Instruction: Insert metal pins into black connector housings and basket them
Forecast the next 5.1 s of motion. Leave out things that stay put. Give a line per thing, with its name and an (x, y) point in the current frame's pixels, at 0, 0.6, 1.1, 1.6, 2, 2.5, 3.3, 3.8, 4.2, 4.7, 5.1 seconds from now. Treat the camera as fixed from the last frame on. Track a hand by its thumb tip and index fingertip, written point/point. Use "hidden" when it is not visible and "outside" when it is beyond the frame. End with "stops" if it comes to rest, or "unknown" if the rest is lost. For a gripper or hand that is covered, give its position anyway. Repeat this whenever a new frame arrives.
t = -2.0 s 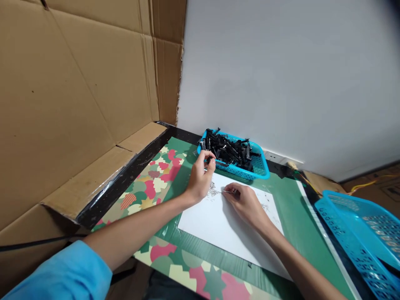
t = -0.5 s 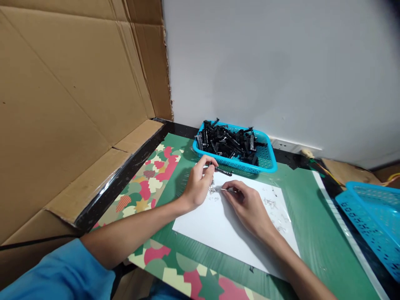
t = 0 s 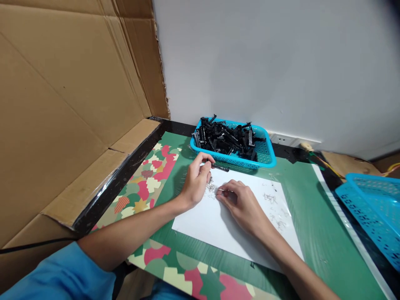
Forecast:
black connector housing: (218, 167) (221, 161) (232, 170) (237, 195) (237, 194) (239, 194) (231, 188) (228, 198) stops
thin metal rod tool: (224, 191) (245, 193) (249, 191) hidden hidden hidden hidden hidden hidden hidden hidden
left hand: (212, 160)/(214, 164) (219, 165)/(219, 165) (231, 177)/(226, 174) (245, 207)/(232, 199) (244, 206)/(231, 201) (244, 206)/(233, 202) (226, 178)/(230, 179) (228, 181)/(232, 190) stops
right hand: (219, 193)/(217, 196) (237, 192)/(237, 192) (243, 191)/(240, 192) (255, 190)/(253, 192) (249, 189)/(249, 189) (250, 187)/(249, 189) (252, 199)/(249, 198) (239, 213)/(234, 212) (238, 214)/(230, 217) (236, 215)/(229, 215) (237, 216)/(231, 213)

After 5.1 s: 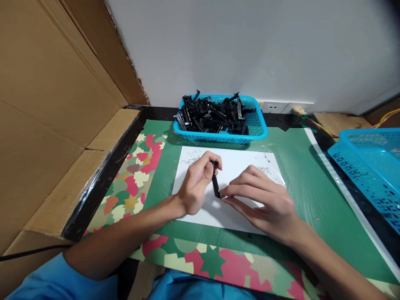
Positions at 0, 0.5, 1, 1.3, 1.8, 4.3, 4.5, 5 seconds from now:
black connector housing: (216, 182) (219, 167) (227, 178) (227, 177) (228, 178) hidden outside outside
left hand: (215, 163)/(220, 172) (223, 171)/(221, 167) (233, 185)/(229, 182) (230, 183)/(226, 181) (227, 184)/(225, 183) (211, 122)/(212, 119) (211, 121)/(210, 119) (208, 105)/(208, 102)
right hand: (229, 196)/(221, 195) (253, 170)/(249, 159) (268, 152)/(263, 157) (253, 159)/(250, 166) (249, 162)/(247, 169) unknown

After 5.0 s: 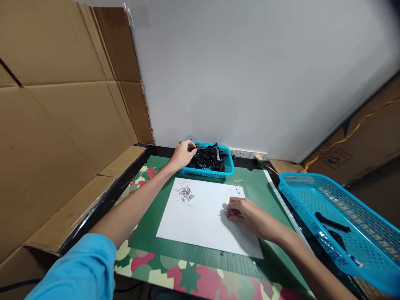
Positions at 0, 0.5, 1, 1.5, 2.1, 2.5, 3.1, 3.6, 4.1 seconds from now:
black connector housing: hidden hidden hidden hidden hidden (212, 145) (213, 199) stops
left hand: (197, 150)/(197, 148) (199, 150)/(197, 147) (202, 162)/(203, 161) (208, 167)/(209, 168) (210, 167)/(211, 166) (211, 147)/(212, 147) (217, 200)/(221, 200) (221, 208)/(222, 195) (223, 207)/(221, 203)
right hand: (231, 214)/(231, 221) (225, 209)/(224, 210) (231, 213)/(226, 215) (225, 204)/(223, 206) (231, 197)/(231, 198) (233, 195)/(232, 196) (226, 196)/(226, 198) (226, 197)/(228, 197) (223, 201)/(222, 201)

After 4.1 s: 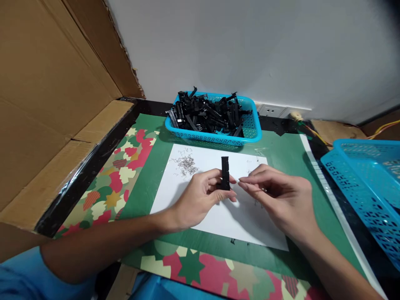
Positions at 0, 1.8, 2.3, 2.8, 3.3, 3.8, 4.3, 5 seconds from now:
black connector housing: (225, 173) (231, 176) (232, 176) (229, 175) (227, 173) (256, 224) (256, 222) (255, 213)
thin metal rod tool: hidden (267, 187) (250, 192) (248, 189) (256, 188) hidden hidden hidden
left hand: (243, 194)/(237, 183) (238, 193)/(234, 205) (240, 192)/(237, 205) (234, 190)/(231, 205) (235, 184)/(229, 200) (234, 240)/(240, 239) (236, 237)/(235, 236) (244, 234)/(235, 231)
right hand: (243, 183)/(241, 182) (259, 188)/(265, 181) (247, 187)/(245, 186) (243, 187)/(243, 188) (242, 186)/(244, 188) (223, 162)/(223, 165) (200, 170)/(201, 173) (193, 171)/(195, 171)

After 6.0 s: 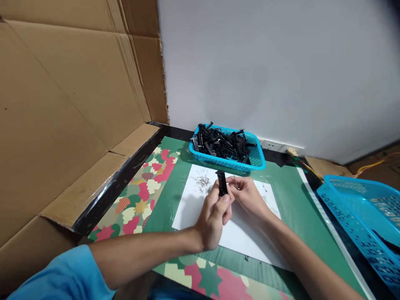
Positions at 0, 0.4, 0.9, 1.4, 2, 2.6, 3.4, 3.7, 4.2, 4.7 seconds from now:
black connector housing: (222, 184) (216, 175) (232, 184) (244, 196) (242, 194) (242, 196) (245, 199) (245, 200) (245, 202) (249, 201)
thin metal rod tool: hidden hidden (264, 190) (275, 192) (270, 192) (267, 193) hidden hidden hidden hidden
left hand: (230, 195)/(231, 201) (225, 182)/(224, 192) (242, 191)/(239, 195) (246, 197)/(243, 219) (246, 199)/(242, 218) (245, 200)/(242, 219) (251, 204)/(243, 223) (250, 205)/(243, 224) (251, 206)/(235, 221) (253, 202)/(236, 220)
right hand: (220, 184)/(223, 189) (239, 176)/(239, 178) (243, 189)/(241, 192) (254, 186)/(252, 188) (251, 187)/(250, 190) (251, 190)/(249, 192) (253, 195)/(255, 199) (252, 196)/(255, 199) (254, 201)/(254, 206) (265, 188)/(256, 190)

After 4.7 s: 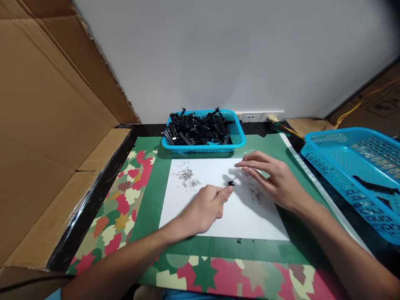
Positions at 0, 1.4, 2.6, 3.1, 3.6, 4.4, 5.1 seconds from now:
black connector housing: (230, 185) (231, 184) (229, 186) outside hidden hidden hidden
black connector housing: hidden hidden hidden hidden hidden (206, 164) (189, 163)
left hand: (234, 185)/(222, 207) (233, 189)/(220, 209) (225, 183)/(218, 204) (207, 168)/(213, 179) (228, 124)/(223, 118) (204, 163)/(200, 171) (181, 158)/(185, 175)
right hand: (244, 167)/(237, 170) (235, 168)/(235, 182) (244, 173)/(230, 172) (398, 183)/(392, 171) unknown

